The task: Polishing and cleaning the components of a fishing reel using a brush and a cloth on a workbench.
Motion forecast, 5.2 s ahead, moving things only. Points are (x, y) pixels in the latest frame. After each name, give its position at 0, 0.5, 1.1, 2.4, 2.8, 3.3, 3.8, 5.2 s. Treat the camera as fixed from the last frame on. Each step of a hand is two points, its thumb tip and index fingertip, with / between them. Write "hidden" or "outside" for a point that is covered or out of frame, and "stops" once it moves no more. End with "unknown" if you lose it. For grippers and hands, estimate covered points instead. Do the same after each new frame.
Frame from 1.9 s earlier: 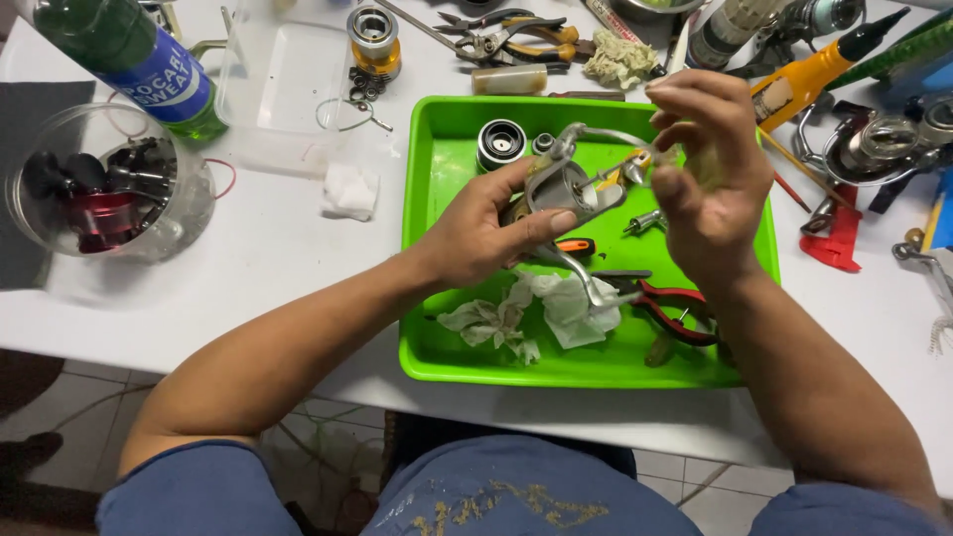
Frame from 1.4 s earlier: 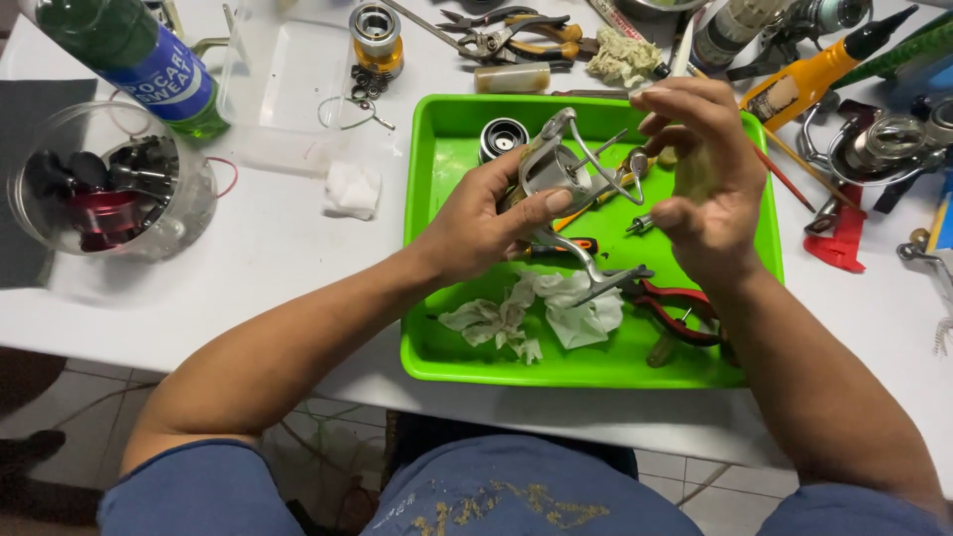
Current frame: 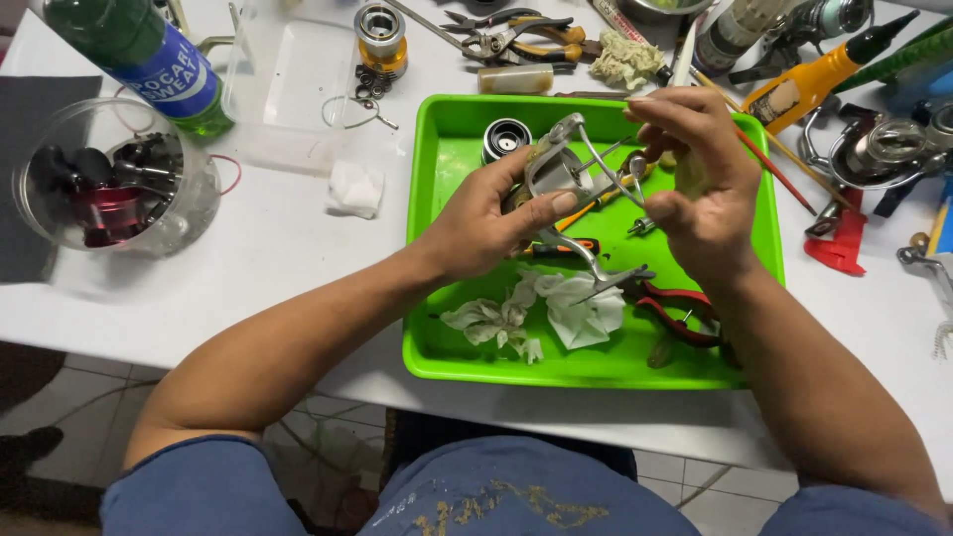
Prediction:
silver spinning fishing reel: (555, 177) (569, 186) (561, 179) (565, 184) (493, 104) (510, 130) (520, 145) (532, 155)
left hand: (569, 202)/(568, 190) (575, 217)/(581, 194) (569, 206)/(572, 193) (569, 210)/(577, 190) (489, 126)/(485, 129) (533, 161)/(522, 98) (541, 179)/(534, 117) (525, 198)/(538, 127)
right hand: (663, 202)/(636, 112) (698, 129)/(621, 119) (642, 205)/(646, 104) (677, 118)/(615, 114) (696, 106)/(680, 77) (561, 209)/(572, 174) (545, 199)/(571, 181) (736, 146)/(713, 162)

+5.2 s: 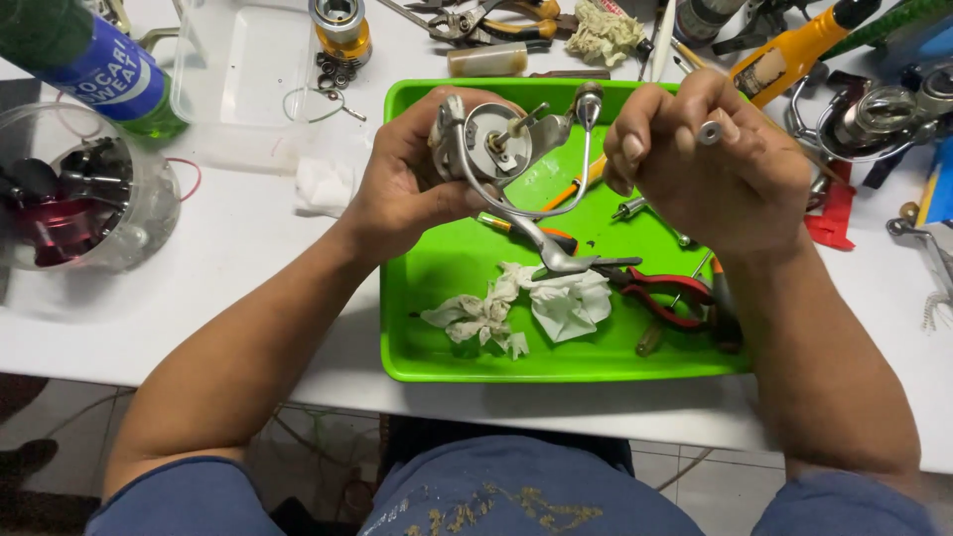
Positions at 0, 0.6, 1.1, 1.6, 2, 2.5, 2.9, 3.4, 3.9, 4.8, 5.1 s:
silver spinning fishing reel: (497, 149) (503, 159) (504, 163) (495, 247) (511, 274) (510, 273) (511, 274) (511, 264) (509, 271) (476, 234) (477, 235)
small round metal washer: (709, 132) (679, 104) (635, 133) (576, 153) (548, 182) (545, 182) (542, 182) (539, 182) (544, 190) (494, 143) (497, 152)
left hand: (491, 196)/(504, 117) (514, 195)/(500, 175) (497, 196)/(520, 148) (505, 166)/(520, 196) (529, 195)/(539, 192) (534, 184)/(546, 200) (535, 190)/(535, 215) (526, 177)/(548, 180) (532, 193)/(554, 188) (485, 135)/(500, 151) (490, 142)/(505, 164)
right hand: (714, 131)/(690, 149) (694, 112)/(667, 125) (652, 138)/(638, 132) (584, 158)/(580, 152) (549, 182)/(547, 175) (543, 187)/(536, 166) (543, 190)/(539, 181) (545, 179)/(541, 176) (538, 183)/(543, 169) (771, 121)/(783, 121) (738, 123)/(776, 93)

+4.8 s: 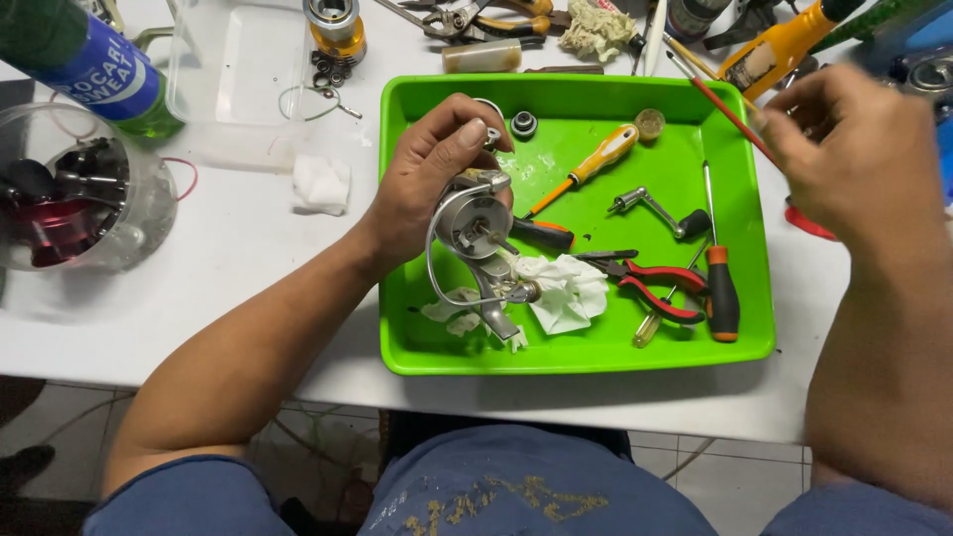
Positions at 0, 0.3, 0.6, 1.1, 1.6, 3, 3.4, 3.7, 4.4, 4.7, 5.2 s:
silver spinning fishing reel: (475, 226) (475, 227) (471, 238) (476, 246) (475, 243) (476, 255) stops
small round metal washer: (491, 136) (495, 144) (500, 156) (510, 166) (510, 166) (515, 175) (516, 179) (516, 181) stops
red-handled paintbrush: (730, 116) (729, 111) (712, 83) (817, 23) (755, 58) (694, 199) (694, 193) (699, 197) (709, 205) (711, 200) (711, 209)
left hand: (482, 127)/(497, 143) (487, 134)/(502, 156) (488, 152)/(510, 162) (500, 167)/(515, 168) (499, 166)/(517, 168) (509, 181)/(520, 175) (507, 181)/(520, 178) (507, 184)/(520, 181) stops
right hand: (763, 112)/(774, 112) (730, 115)/(767, 85) (713, 91)/(734, 64) (781, 18)/(736, 49) (701, 74)/(689, 89) (641, 200)/(616, 178) (622, 205)/(596, 186) (622, 206)/(597, 186) (628, 212)/(606, 196) (633, 201)/(607, 181) (624, 204)/(601, 187)

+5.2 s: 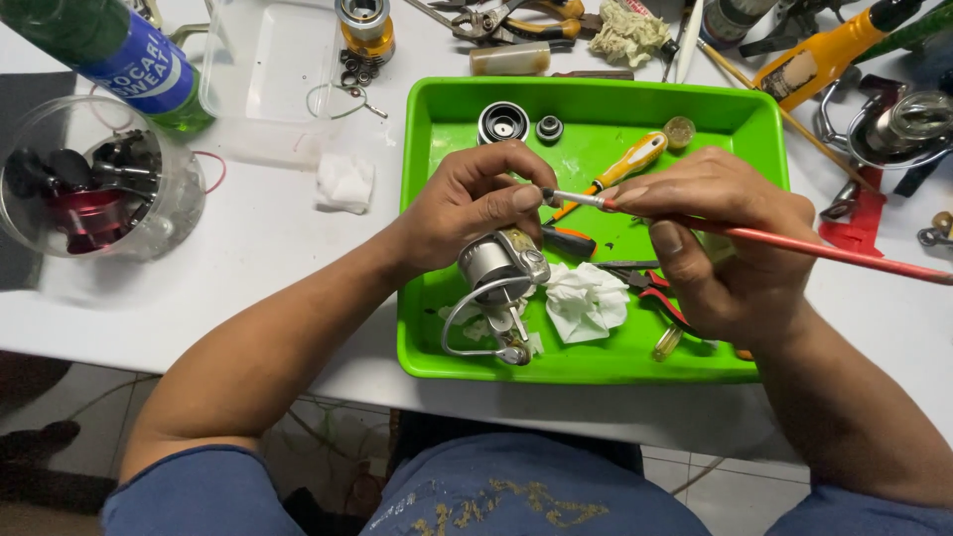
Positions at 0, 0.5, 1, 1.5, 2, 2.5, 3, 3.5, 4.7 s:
silver spinning fishing reel: (496, 268) (495, 269) (489, 259) (488, 258) (488, 259) (488, 263) (483, 259) (491, 253) (512, 215)
small round metal washer: (546, 195) (546, 195) (537, 179) (535, 179) (536, 179) (541, 184) (536, 176) (556, 169) hidden
red-handled paintbrush: (756, 235) (758, 239) (831, 112) (775, 106) (753, 110) (767, 143) stops
left hand: (535, 199)/(548, 195) (536, 198)/(549, 193) (529, 183)/(538, 181) (528, 181)/(539, 178) (528, 184)/(540, 179) (530, 190)/(547, 186) (524, 178)/(538, 181) (523, 170)/(557, 139) (515, 141)/(491, 119)
right hand: (655, 219)/(632, 200) (664, 225)/(639, 212) (861, 95)/(819, 21) (764, 119)/(784, 65) (737, 119)/(764, 95) (589, 208)/(593, 144) (523, 184)/(528, 162) (544, 176)/(554, 160) (574, 230)/(581, 209)

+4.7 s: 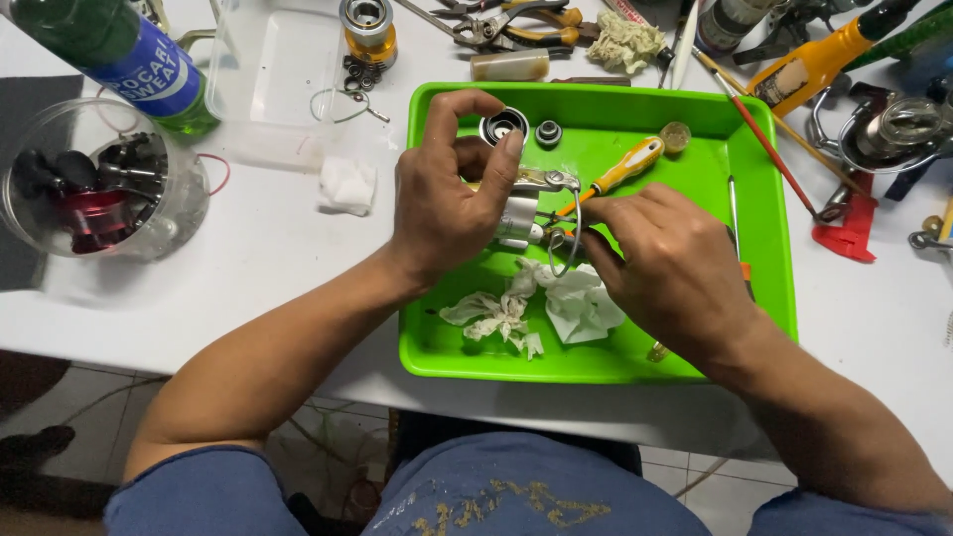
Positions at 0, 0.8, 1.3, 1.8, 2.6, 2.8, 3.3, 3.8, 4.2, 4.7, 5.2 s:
silver spinning fishing reel: (515, 214) (513, 211) (520, 216) (488, 157) (515, 225) (513, 232) (510, 259) (506, 149) (532, 168) (551, 159) (560, 148)
crumpled white tissue: (581, 305) (581, 305) (581, 305) (581, 305) (531, 142) (528, 150) (541, 168) (598, 321) stops
left hand: (519, 142)/(495, 120) (504, 131)/(489, 117) (514, 143)/(502, 127) (428, 76)/(471, 104) (536, 154)/(554, 154) (540, 162)/(553, 163) (546, 170)/(573, 160) (448, 88)/(523, 79) (575, 213)/(552, 122) (522, 174)/(528, 77) (501, 186)/(529, 85)
right hand: (575, 231)/(582, 209) (567, 229)/(577, 212) (560, 230)/(572, 215) (606, 202)/(620, 194) (554, 169)/(553, 139) (549, 188)/(546, 150) (549, 189)/(548, 156) (564, 262)/(557, 195) (631, 177)/(614, 181) (655, 168)/(633, 177) (665, 158)/(645, 164)

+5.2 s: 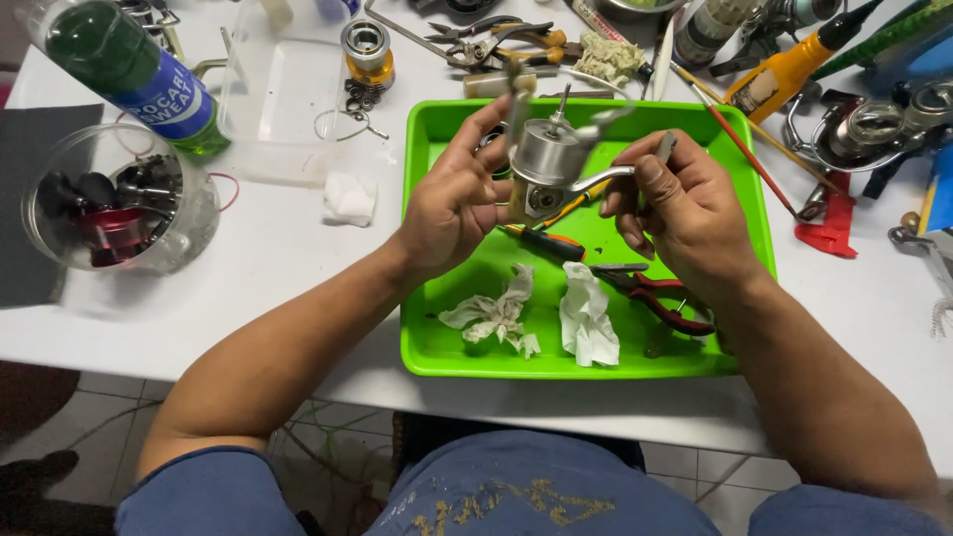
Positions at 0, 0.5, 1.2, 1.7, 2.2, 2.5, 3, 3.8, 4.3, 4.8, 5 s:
silver spinning fishing reel: (546, 158) (543, 159) (545, 160) (544, 158) (548, 167) (545, 161) (511, 211) (481, 238) stops
crumpled white tissue: (588, 317) (588, 317) (588, 317) (588, 317) (588, 317) (588, 317) (588, 317) (624, 309) (638, 264) (631, 279) (620, 316)
left hand: (491, 194)/(514, 101) (528, 197)/(524, 99) (544, 203)/(534, 106) (545, 198)/(538, 107) (541, 209)/(536, 106) (538, 194)/(538, 113) (508, 221)/(493, 184) (587, 317)/(588, 312) (611, 268)/(600, 253) (594, 290)/(605, 268) (577, 287)/(607, 254)
right hand: (642, 163)/(625, 170) (637, 165)/(623, 168) (639, 159)/(617, 160) (639, 158)/(617, 159) (642, 160)/(623, 156) (636, 162)/(615, 158) (590, 212)/(573, 223) (584, 260)/(583, 243) (634, 269)/(628, 254) (627, 285)/(633, 291) (621, 337)/(631, 324)

